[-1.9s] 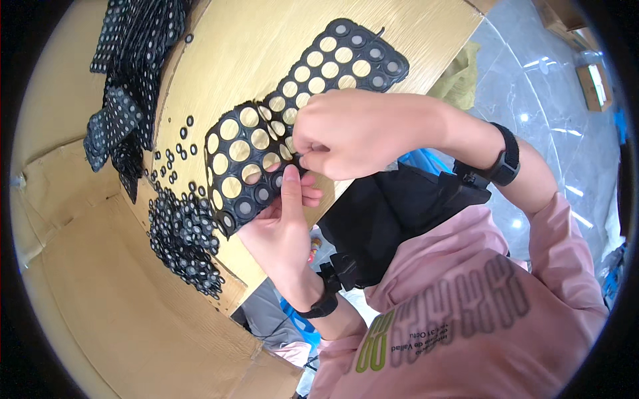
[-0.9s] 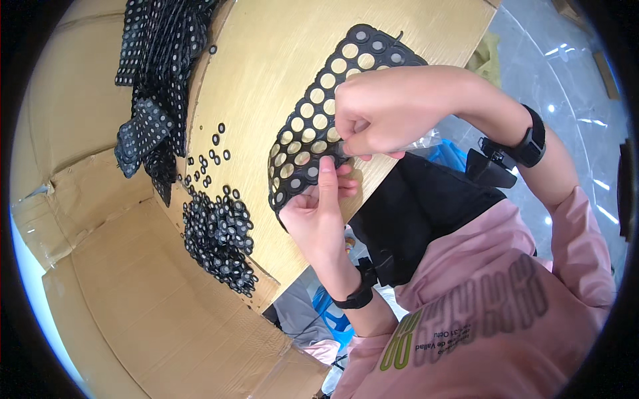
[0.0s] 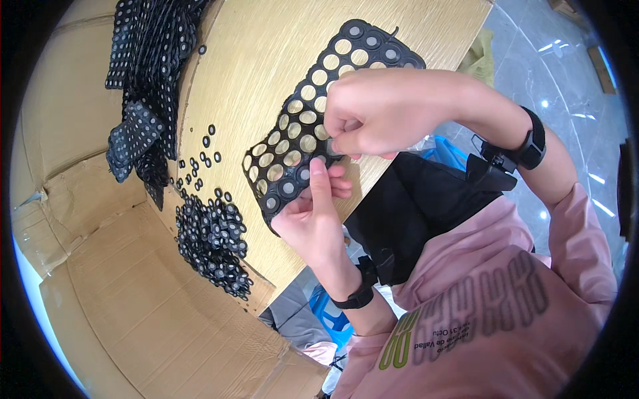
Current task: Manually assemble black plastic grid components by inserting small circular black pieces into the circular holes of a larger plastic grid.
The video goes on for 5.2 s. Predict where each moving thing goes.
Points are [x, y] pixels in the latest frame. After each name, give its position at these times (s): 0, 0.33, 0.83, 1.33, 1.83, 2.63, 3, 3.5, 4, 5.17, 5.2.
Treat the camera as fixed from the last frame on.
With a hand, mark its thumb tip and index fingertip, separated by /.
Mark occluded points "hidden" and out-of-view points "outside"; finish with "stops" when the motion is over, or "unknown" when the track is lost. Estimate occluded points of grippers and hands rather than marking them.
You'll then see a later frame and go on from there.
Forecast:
black perforated grid sheet: [310, 124] [308, 124] [311, 122] [311, 112] [311, 112] [308, 111] stops
clear flat plastic tool: [419, 144] [413, 134] [401, 120] [420, 130] [421, 132] [372, 122] [349, 119] [425, 116] [433, 118] hidden hidden
left hand: [317, 159]/[325, 162] [322, 156]/[324, 157] [317, 157]/[323, 164] [326, 143]/[330, 147] [325, 146]/[327, 145] [328, 141]/[318, 137] [323, 144]/[315, 143] [350, 130]/[329, 142] [331, 130]/[332, 133] [336, 132]/[323, 133] [337, 132]/[324, 134]
right hand: [347, 143]/[377, 141] [355, 141]/[376, 136] [366, 126]/[382, 132] [359, 125]/[385, 130] [360, 126]/[390, 129] [367, 132]/[383, 129] [372, 113]/[397, 111] [374, 114]/[406, 115] [373, 115]/[406, 116] [377, 119]/[399, 113] [377, 120]/[398, 115]

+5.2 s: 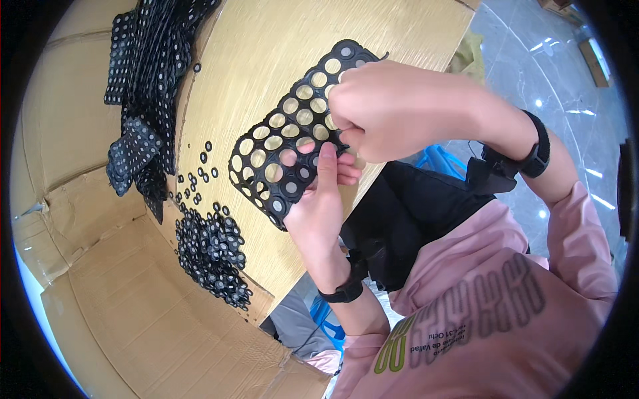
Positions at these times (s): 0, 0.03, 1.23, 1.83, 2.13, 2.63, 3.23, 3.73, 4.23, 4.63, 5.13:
clear flat plastic tool: hidden hidden [356, 131] [360, 132] [355, 129] [352, 129] [364, 118] [374, 109] [419, 93] [369, 108] [363, 114]
left hand: [327, 147]/[314, 148] [328, 147]/[316, 149] [339, 137]/[331, 136] [332, 140]/[330, 138] [332, 143]/[335, 142] [334, 143]/[328, 139] [334, 141]/[323, 139] [362, 129]/[351, 137] [349, 118]/[341, 114] [349, 122]/[348, 125] [348, 121]/[359, 127]
right hand: [365, 133]/[385, 127] [365, 135]/[384, 128] [380, 122]/[401, 130] [379, 125]/[405, 110] [376, 121]/[400, 113] [370, 126]/[399, 116] [368, 117]/[389, 117] [385, 103]/[414, 109] [374, 91]/[407, 107] [376, 102]/[413, 111] [387, 102]/[418, 112]

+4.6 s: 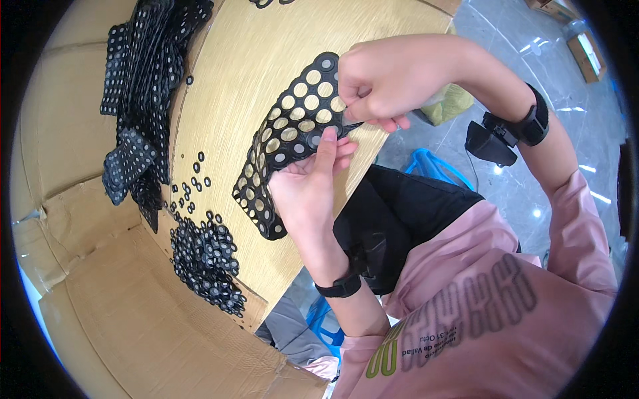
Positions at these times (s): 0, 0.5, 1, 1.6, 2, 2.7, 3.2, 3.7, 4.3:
clear flat plastic tool: [349, 118] [343, 124] [347, 121] [351, 119] [362, 113] [360, 112] [355, 113] [371, 97] [390, 76]
left hand: [332, 132]/[332, 134] [331, 131]/[342, 137] [329, 135]/[336, 138] [328, 134]/[340, 143] [339, 124]/[335, 126] [342, 120]/[348, 125] [343, 124]/[344, 122] [337, 124]/[328, 115] [342, 103]/[356, 108]
right hand: [356, 111]/[392, 119] [366, 112]/[396, 120] [368, 124]/[385, 120] [361, 112]/[392, 108] [366, 109]/[399, 107] [376, 108]/[393, 117] [368, 107]/[395, 111] [369, 113]/[391, 110] [374, 70]/[398, 65]

